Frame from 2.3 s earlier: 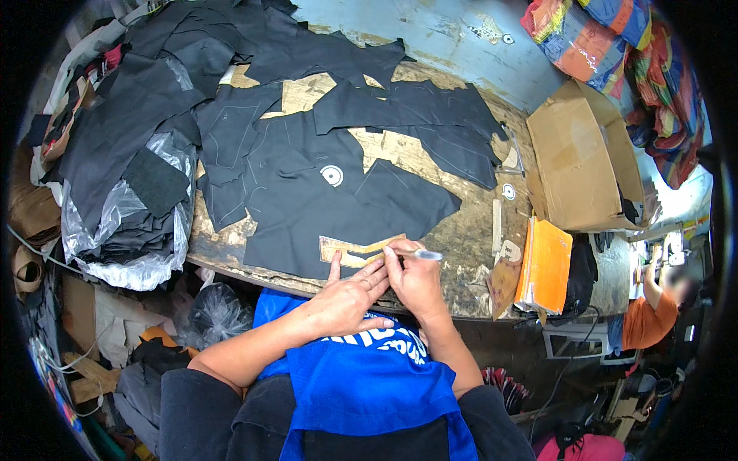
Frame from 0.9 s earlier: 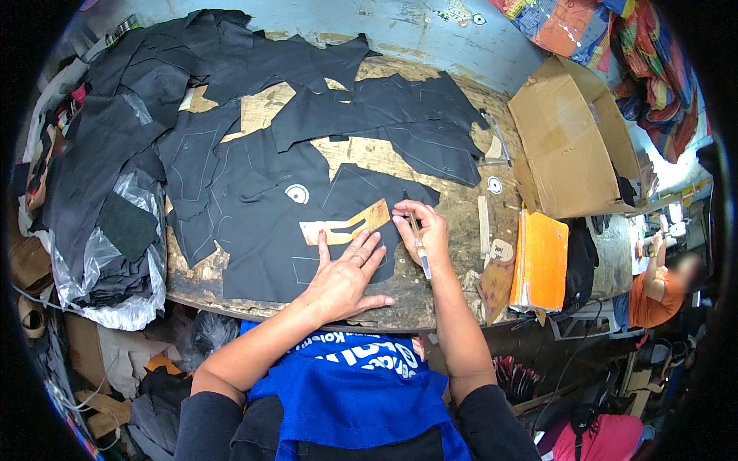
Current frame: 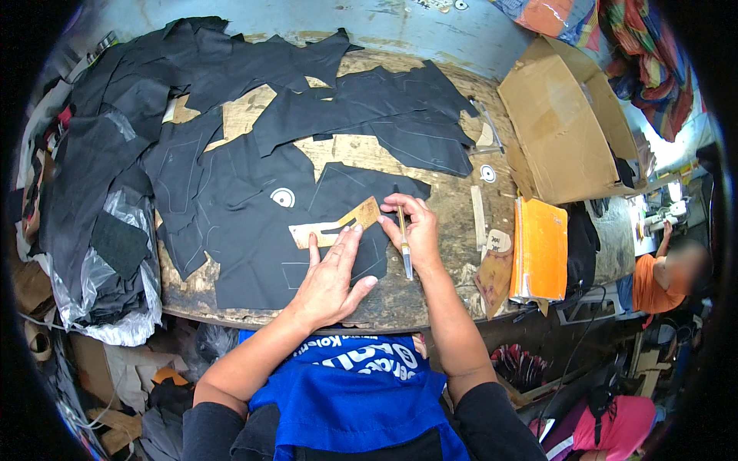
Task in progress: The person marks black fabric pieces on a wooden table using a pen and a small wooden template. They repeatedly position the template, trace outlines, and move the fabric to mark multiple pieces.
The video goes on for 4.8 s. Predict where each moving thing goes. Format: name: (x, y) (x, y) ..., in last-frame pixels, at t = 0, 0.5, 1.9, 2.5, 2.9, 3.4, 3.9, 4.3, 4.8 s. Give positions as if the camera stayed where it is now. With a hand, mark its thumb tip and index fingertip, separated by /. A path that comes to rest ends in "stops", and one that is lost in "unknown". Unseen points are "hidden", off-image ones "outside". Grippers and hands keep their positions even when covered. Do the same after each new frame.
marking pen with clear cap: (405, 240) (430, 235) (387, 180) (418, 171) (375, 216) (340, 226) (412, 182) (401, 176) (392, 175)
angled slotted template: (338, 228) (340, 228) (342, 231) (371, 210) (338, 223) (336, 218) (341, 225) stops
left hand: (372, 282)/(354, 227) (387, 293)/(373, 243) (391, 294)/(371, 241) (390, 238)/(372, 225) (384, 175)/(368, 202) (384, 175)/(363, 215) (382, 185)/(361, 215) (387, 260)/(367, 220) (386, 283)/(365, 233)
right hand: (380, 219)/(388, 201) (396, 198)/(397, 186) (354, 197)/(362, 204) (385, 174)/(389, 183) (334, 234)/(338, 238) (314, 239)/(317, 238) (383, 199)/(388, 204) (382, 193)/(389, 199) (353, 188)/(356, 194)

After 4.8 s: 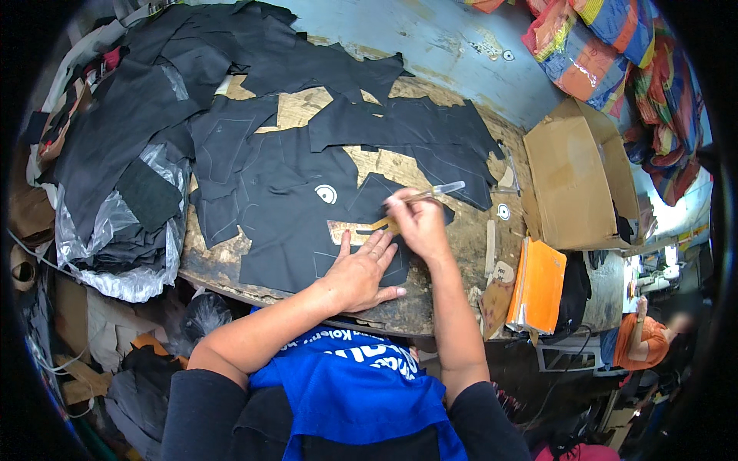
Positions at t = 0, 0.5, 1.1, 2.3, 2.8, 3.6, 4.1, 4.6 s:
marking pen with clear cap: (427, 195) (358, 194) (441, 189) (444, 223) (444, 223) (447, 231) (434, 265) (435, 265)
angled slotted template: (368, 232) (389, 225) hidden (286, 221) stops
right hand: (391, 200)/(391, 206) (330, 208)/(336, 213) (413, 193)/(411, 201) (409, 214)/(410, 218) (407, 214)/(409, 220) (414, 219)/(413, 223) (399, 256)/(400, 258) (402, 255)/(403, 256)

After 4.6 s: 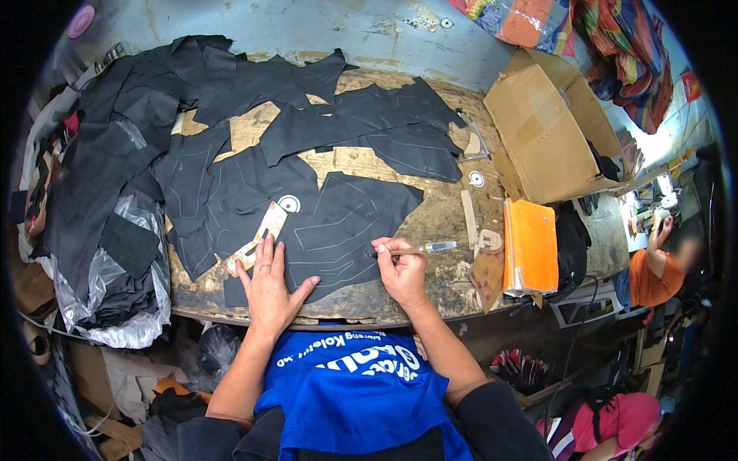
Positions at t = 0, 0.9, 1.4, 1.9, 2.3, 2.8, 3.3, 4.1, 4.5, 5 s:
marking pen with clear cap: (415, 249) (413, 251) (419, 196) (423, 201) (423, 201) (425, 204) (429, 201) (348, 273) (368, 279) (473, 243)
angled slotted template: (259, 240) (292, 251) (291, 252) (289, 254) (288, 254) (288, 257) (320, 278) (279, 269) (337, 295) (483, 263)
left hand: (314, 281)/(276, 245) (335, 299)/(309, 258) (338, 300)/(312, 260) (339, 300)/(313, 263) (341, 299)/(314, 263) (341, 299)/(316, 261) (355, 330)/(347, 293) (286, 291)/(269, 260) (340, 300)/(336, 278) unknown
right hand: (379, 246)/(381, 247) (377, 241)/(381, 240) (385, 192)/(384, 196) (391, 195)/(390, 201) (391, 203)/(388, 209) (395, 199)/(393, 206) (399, 195)/(397, 202) (321, 262)/(328, 240) (333, 268)/(343, 242) (470, 230)/(480, 220)

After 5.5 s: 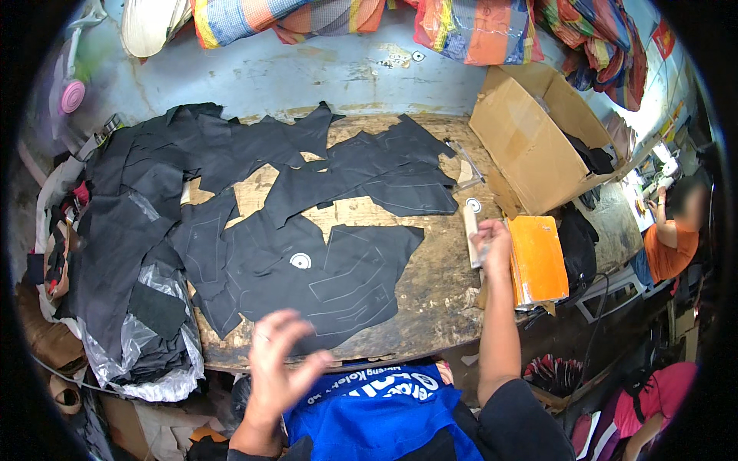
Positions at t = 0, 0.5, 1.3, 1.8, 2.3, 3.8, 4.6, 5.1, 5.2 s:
marking pen with clear cap: (484, 248) (511, 238) (391, 317) (439, 282) (395, 307) (409, 321) (398, 323) (379, 291) (375, 264)
straight rectangular template: (472, 237) (485, 226) (354, 289) (355, 297) stops
black fabric piece with traced outlines: (329, 288) (352, 276) (346, 283) stops
left hand: (327, 372)/(302, 340) (325, 331)/(298, 295) (334, 325)/(320, 305) (365, 331)/(352, 291) (367, 340)/(348, 285) (364, 325)/(349, 289) unknown
right hand: (473, 229)/(481, 224) (483, 225)/(494, 216) (373, 308)/(371, 292) (401, 285)/(393, 276) (366, 322)/(368, 319) (374, 332)/(377, 328) (376, 326)/(378, 326) (363, 305)/(370, 307) (358, 283)/(364, 286)

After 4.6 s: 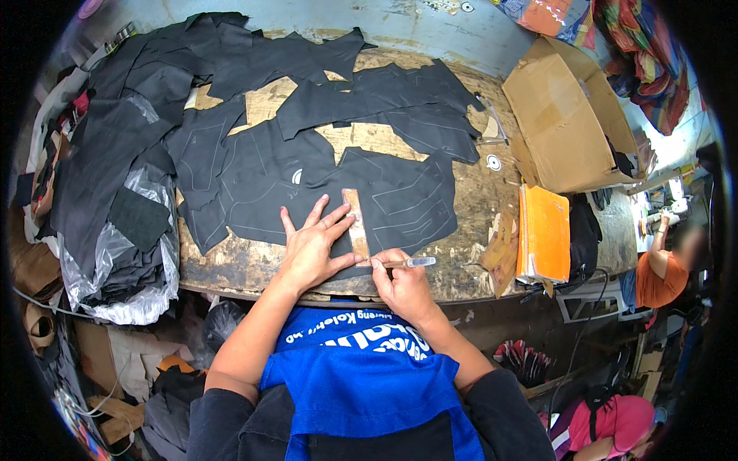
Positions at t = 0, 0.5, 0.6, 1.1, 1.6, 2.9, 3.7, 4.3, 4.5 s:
marking pen with clear cap: (398, 264) (384, 225) (385, 195) (414, 244) (411, 244) (368, 217) (365, 201) (379, 267) (373, 262)
straight rectangular template: (355, 226) (355, 226) (356, 228) (332, 233) (334, 232) stops
right hand: (374, 263)/(375, 264) (364, 237)/(371, 241) (363, 212)/(368, 217) (373, 240)/(371, 244) (374, 240)/(372, 243) (335, 230)/(337, 230) (343, 197)/(346, 198) (342, 263)/(342, 255) (339, 257)/(341, 251)

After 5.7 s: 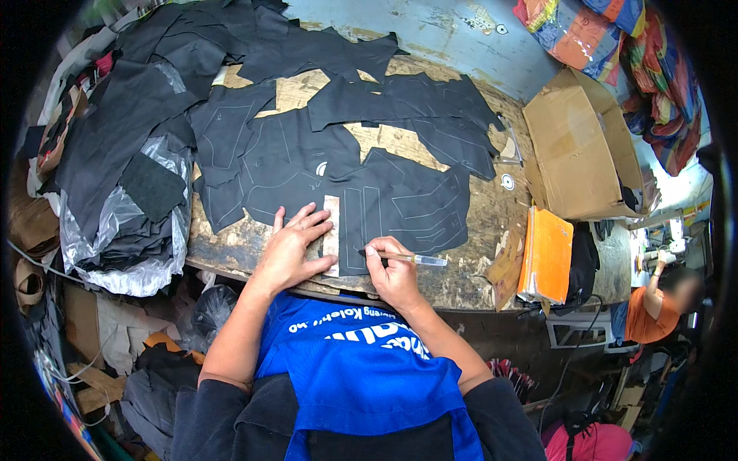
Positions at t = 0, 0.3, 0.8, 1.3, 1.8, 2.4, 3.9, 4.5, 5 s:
marking pen with clear cap: (404, 257) (403, 259) (417, 254) (415, 254) (417, 252) (404, 255) (384, 170) (377, 272) (375, 274)
left hand: (332, 262)/(329, 226) (332, 249)/(325, 222) (332, 245)/(323, 221) (335, 254)/(327, 220) (335, 272)/(330, 218) (336, 275)/(331, 216) (338, 269)/(338, 220) (337, 259)/(336, 221) (336, 261)/(334, 222)
right hand: (366, 248)/(368, 249) (370, 246)/(371, 247) (378, 244)/(377, 244) (377, 243)/(376, 243) (378, 242)/(377, 242) (358, 251)/(358, 251) (349, 179)/(352, 182) (339, 271)/(342, 266) (339, 273)/(342, 269)

